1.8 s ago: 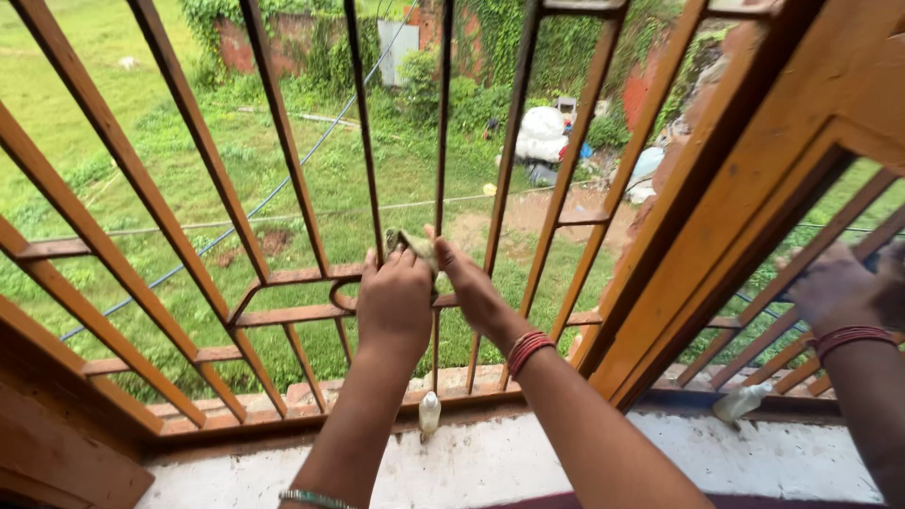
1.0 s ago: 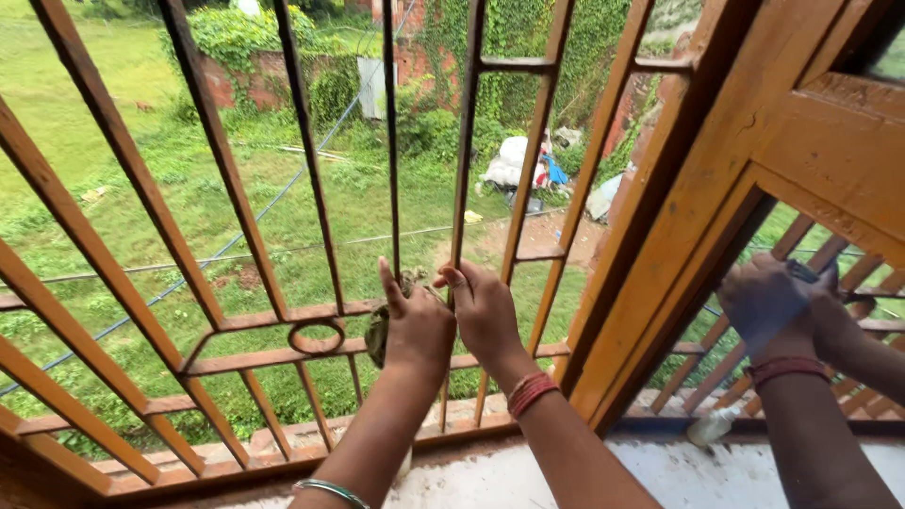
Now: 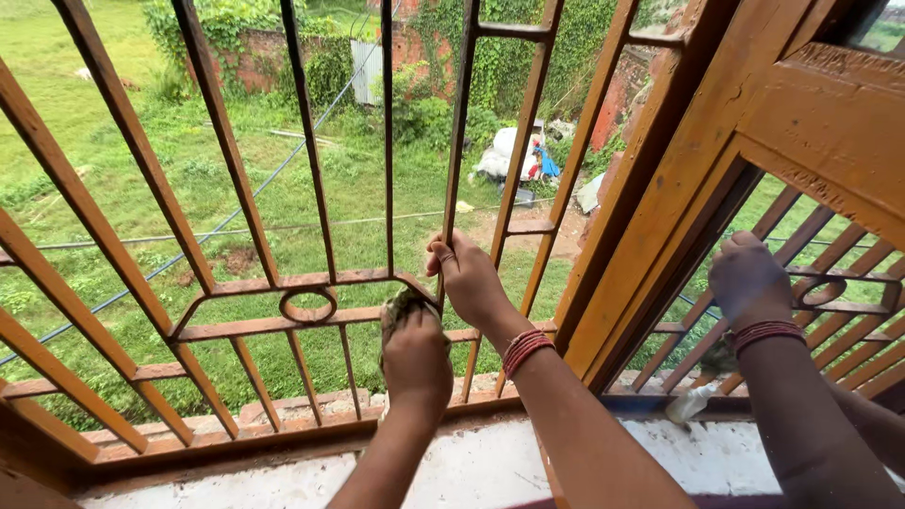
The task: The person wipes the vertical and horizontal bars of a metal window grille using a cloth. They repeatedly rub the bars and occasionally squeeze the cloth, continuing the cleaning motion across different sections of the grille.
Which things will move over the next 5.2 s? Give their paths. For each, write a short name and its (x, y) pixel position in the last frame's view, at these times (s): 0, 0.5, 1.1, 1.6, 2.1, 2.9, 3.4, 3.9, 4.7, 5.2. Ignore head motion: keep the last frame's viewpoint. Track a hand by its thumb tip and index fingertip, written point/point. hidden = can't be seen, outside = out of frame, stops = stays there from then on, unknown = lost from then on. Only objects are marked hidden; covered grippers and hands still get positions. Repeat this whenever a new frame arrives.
olive green cloth: (404, 311) (356, 315) (361, 300) (385, 301) (432, 313) (285, 298) (307, 316) (303, 312) (324, 318) (334, 321)
left hand: (427, 334)/(431, 329) (386, 319)/(395, 304) (345, 300)/(356, 284) (362, 289)/(359, 274) (432, 312)/(423, 301) (317, 281)/(263, 286) (306, 341)/(310, 318) (349, 294)/(348, 292) (342, 320)/(337, 309) (336, 337)/(334, 332)

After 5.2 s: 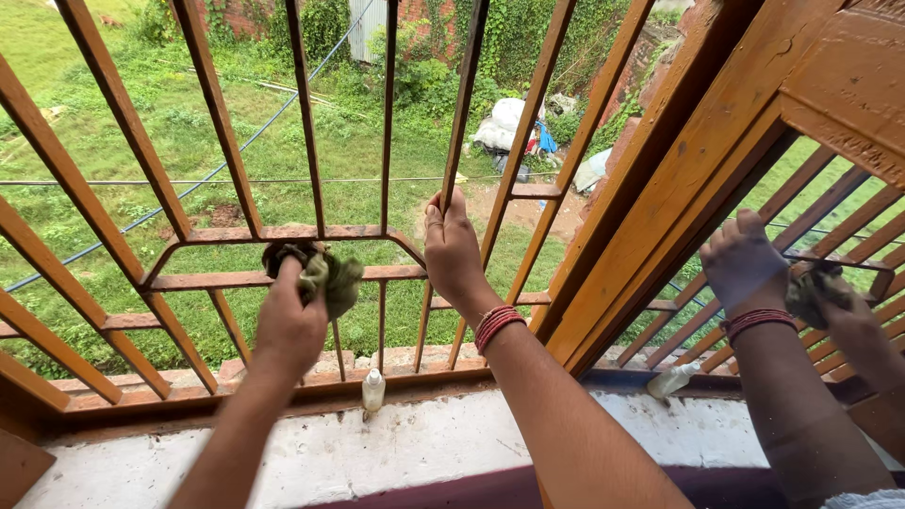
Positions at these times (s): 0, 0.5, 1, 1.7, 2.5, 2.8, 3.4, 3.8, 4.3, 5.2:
olive green cloth: (320, 276) (293, 260) (322, 274) (201, 322) (177, 302) (216, 263) (203, 263) (181, 276) (138, 276) outside
left hand: (321, 293)/(319, 287) (295, 322)/(297, 278) (321, 283)/(322, 276) (169, 360)/(168, 331) (99, 328)/(73, 303) (109, 217)/(129, 208) (108, 217)/(135, 231) (113, 221)/(138, 231) (139, 246)/(167, 234) outside
right hand: (432, 209)/(430, 208) (434, 211)/(431, 211) (431, 213)/(430, 212) (436, 223)/(446, 211) (198, 297)/(226, 272) (202, 289)/(194, 257) (198, 273)/(210, 262) (221, 253)/(243, 254) (103, 298)/(103, 275) outside

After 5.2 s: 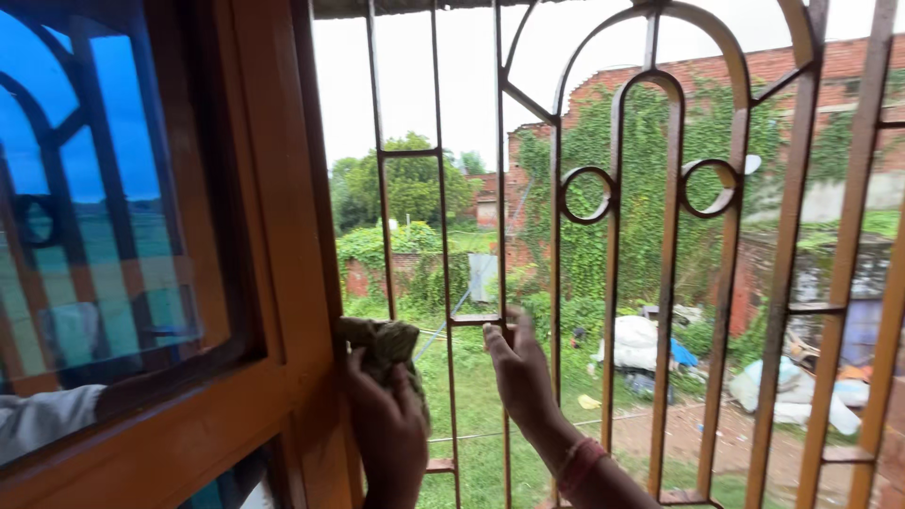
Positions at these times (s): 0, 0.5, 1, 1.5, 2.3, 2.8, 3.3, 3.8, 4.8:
olive green cloth: (385, 351) (395, 413) (385, 427) (413, 443) (444, 411) (444, 340) (447, 394) (447, 411) (416, 481)
left hand: (401, 372)/(364, 352) (405, 420)/(378, 410) (424, 436)/(427, 418) (403, 455)/(409, 444) (418, 376)/(425, 376) (406, 291)/(442, 298) (410, 347)/(438, 354) (410, 383)/(438, 401) (416, 475)/(406, 463)
right hand: (495, 327)/(503, 315) (488, 326)/(488, 337) (482, 315)/(482, 325) (474, 314)/(473, 325) (474, 308)/(472, 318) (479, 310)/(476, 317) (474, 310)/(473, 319) (471, 310)/(471, 321) (477, 308)/(477, 314)

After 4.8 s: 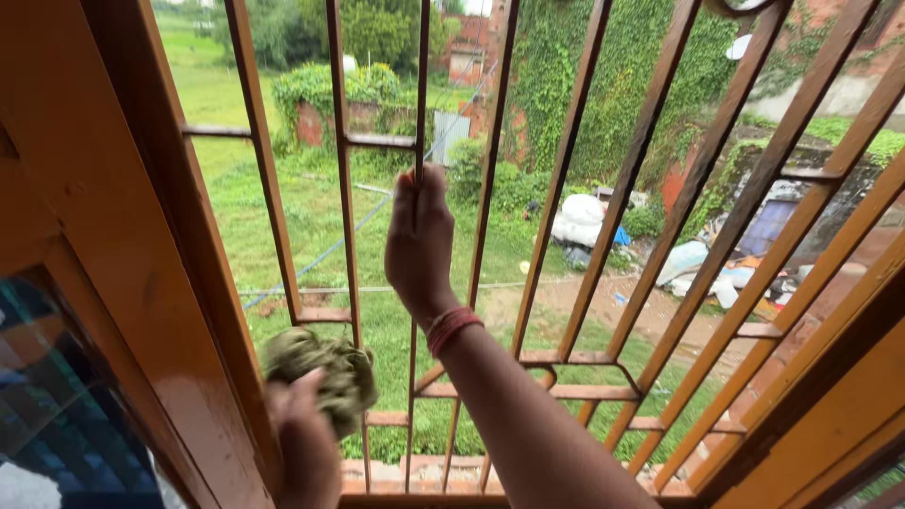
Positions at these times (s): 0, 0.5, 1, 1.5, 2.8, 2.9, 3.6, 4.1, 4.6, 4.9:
olive green cloth: (325, 373) (345, 367) (346, 396) (334, 360) (342, 418) (333, 443) (292, 399) (268, 357) (292, 416) (309, 448)
left hand: (325, 368)/(316, 353) (365, 357)/(363, 371) (372, 396)/(372, 414) (366, 349)/(357, 371) (374, 419)/(366, 416) (360, 437)/(343, 435) (314, 390)/(295, 374) (296, 334)/(294, 339) (314, 413)/(302, 401) (296, 451)/(287, 419)
right hand: (407, 178)/(407, 187) (395, 179)/(394, 189) (395, 178)/(392, 185) (392, 190)/(391, 203) (399, 327)/(398, 329) stops

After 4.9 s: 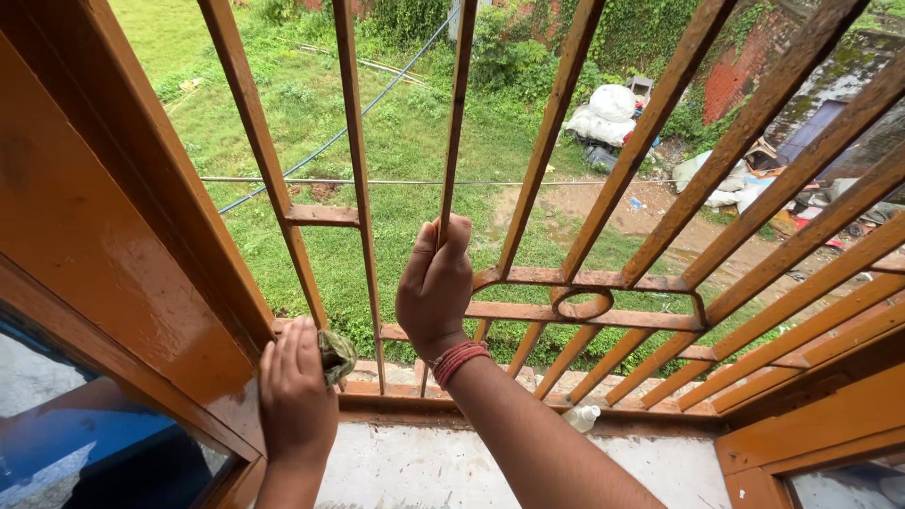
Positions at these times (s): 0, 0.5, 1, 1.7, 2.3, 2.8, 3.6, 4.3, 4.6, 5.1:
olive green cloth: (332, 353) (316, 340) (296, 367) (319, 361) (333, 383) (344, 365) (378, 342) (382, 360) (381, 352) (356, 373)
left hand: (319, 355)/(306, 324) (325, 343)/(294, 313) (332, 344)/(309, 351) (351, 347)/(354, 365) (359, 375)/(346, 380) (371, 373)/(376, 379) (358, 326)/(386, 328) (374, 318)/(385, 330) (372, 314)/(391, 332) (373, 364)/(382, 381)
right hand: (432, 225)/(430, 231) (432, 227)/(432, 230) (435, 228)/(434, 233) (434, 235)/(435, 239) (438, 235)/(436, 239) (427, 241)/(422, 230) (447, 233)/(475, 189) (439, 233)/(468, 189) stops

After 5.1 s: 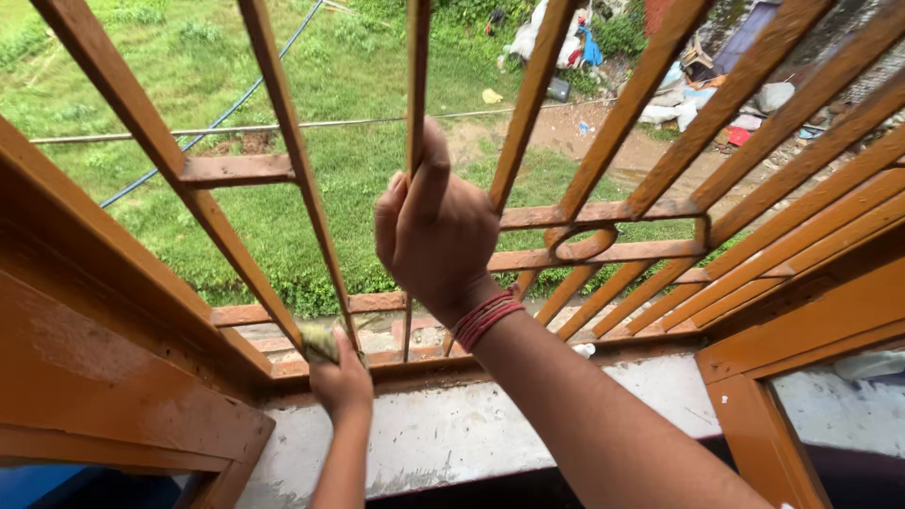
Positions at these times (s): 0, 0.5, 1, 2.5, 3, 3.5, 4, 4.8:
olive green cloth: (322, 344) (400, 300) (332, 337) (383, 341) (403, 316) (404, 339) (425, 364) (429, 297)
left hand: (341, 332)/(354, 348) (424, 313)/(392, 271) (392, 301)/(391, 283) (397, 349)/(381, 329) (422, 307)/(425, 315) (422, 352)/(417, 349) (426, 366)/(429, 349) (335, 185)/(336, 172)
right hand: (405, 177)/(432, 112) (403, 177)/(433, 115) (409, 176)/(438, 117) (477, 225)/(470, 204) (441, 250)/(450, 235) (439, 256)/(440, 233) (449, 409)/(449, 348) (434, 295)/(439, 282)

